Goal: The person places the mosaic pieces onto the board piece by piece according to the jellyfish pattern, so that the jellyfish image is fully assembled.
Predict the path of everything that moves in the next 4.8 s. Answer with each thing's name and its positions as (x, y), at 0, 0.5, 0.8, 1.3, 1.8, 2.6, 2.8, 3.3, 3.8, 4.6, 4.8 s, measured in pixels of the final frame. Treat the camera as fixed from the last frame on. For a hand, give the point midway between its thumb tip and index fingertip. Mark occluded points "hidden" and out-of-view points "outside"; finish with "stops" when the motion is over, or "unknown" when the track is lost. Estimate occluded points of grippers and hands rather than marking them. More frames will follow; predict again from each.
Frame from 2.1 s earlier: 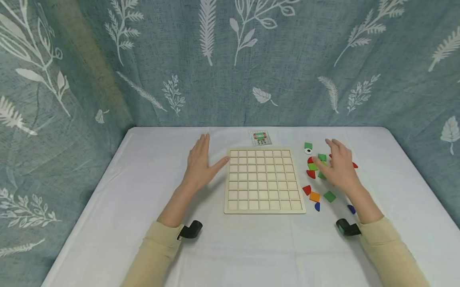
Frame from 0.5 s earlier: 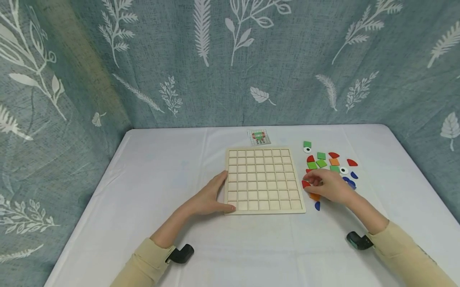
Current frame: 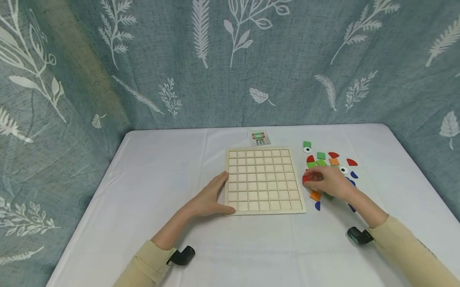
red quarter-circle tile: (305, 179) (284, 161) (278, 159) stops
light green square tile: (312, 165) hidden hidden hidden hidden (311, 165) (312, 166) (303, 161) (274, 161) (269, 161) (269, 161)
right hand: (292, 179) (272, 161) (267, 159) (267, 159) (282, 151) (301, 163) (300, 165) (292, 160) (265, 160) (264, 157) (279, 154)

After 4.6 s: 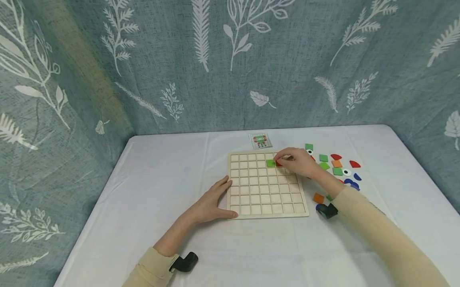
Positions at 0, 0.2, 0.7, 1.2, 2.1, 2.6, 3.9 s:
green square tile: (323, 158) (323, 158) (323, 158) (322, 158) (270, 164) (261, 164) (261, 164)
right hand: (266, 160) (281, 156) (314, 156) (310, 156) (261, 163) (252, 164) (296, 151)

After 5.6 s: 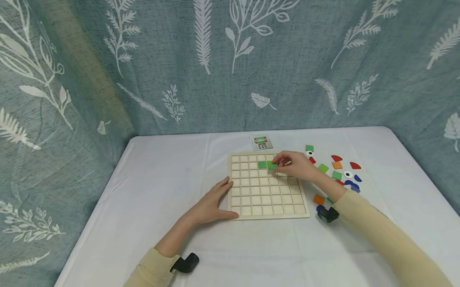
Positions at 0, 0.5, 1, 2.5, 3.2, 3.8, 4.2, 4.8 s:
green square tile: (273, 166) (256, 166) stops
red quarter-circle tile: (312, 176) (312, 176) (312, 176) (312, 176) (312, 175) (312, 178) (310, 177) (269, 163)
right hand: (263, 166) (246, 166) (246, 164) (312, 169) (299, 176) (299, 180) (298, 176) (260, 164)

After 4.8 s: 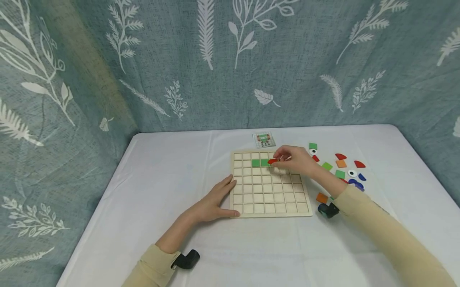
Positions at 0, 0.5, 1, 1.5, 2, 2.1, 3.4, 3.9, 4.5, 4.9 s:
red quarter-circle tile: (272, 161) (247, 164) stops
orange square tile: (322, 198) (322, 198) (322, 198) (322, 198) (322, 198) (322, 198) (322, 198) (322, 197) (318, 189) (311, 177)
right hand: (263, 162) (239, 165) (241, 165) (285, 156) (325, 162) (326, 162) (318, 167) (307, 195) (308, 188) (301, 177)

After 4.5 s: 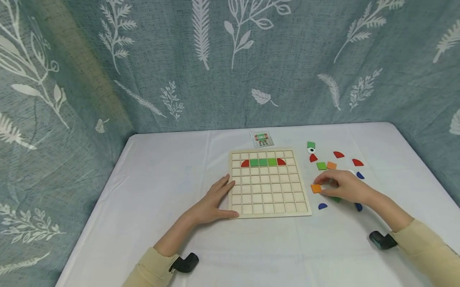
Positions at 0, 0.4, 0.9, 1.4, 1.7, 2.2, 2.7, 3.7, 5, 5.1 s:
orange square tile: (316, 188) (309, 176) (284, 169) stops
red quarter-circle tile: (339, 155) (339, 155) (339, 155) (339, 155) (339, 155) (339, 155) (335, 156) (333, 159) (284, 179) (283, 179)
right hand: (306, 188) (299, 177) (276, 170) (277, 168) (299, 162) (325, 158) (322, 155) (319, 161) (272, 177) (273, 176)

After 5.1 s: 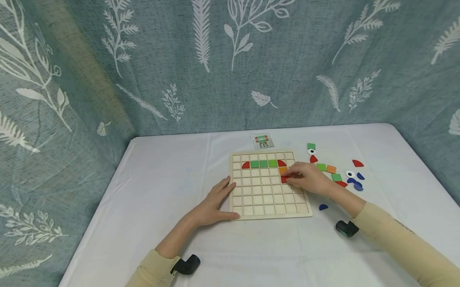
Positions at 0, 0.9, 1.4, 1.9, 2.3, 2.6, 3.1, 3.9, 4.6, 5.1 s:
light green square tile: (321, 167) (322, 167) (319, 166) (288, 177) (276, 180) stops
green square tile: (336, 178) (336, 178) (336, 178) (336, 178) (336, 178) (336, 178) (337, 177) (337, 177) (327, 180) (317, 182)
right hand: (273, 177) (313, 166) (306, 165) (278, 175) (267, 179) (266, 180) (282, 175) (324, 177) (312, 179) (304, 182)

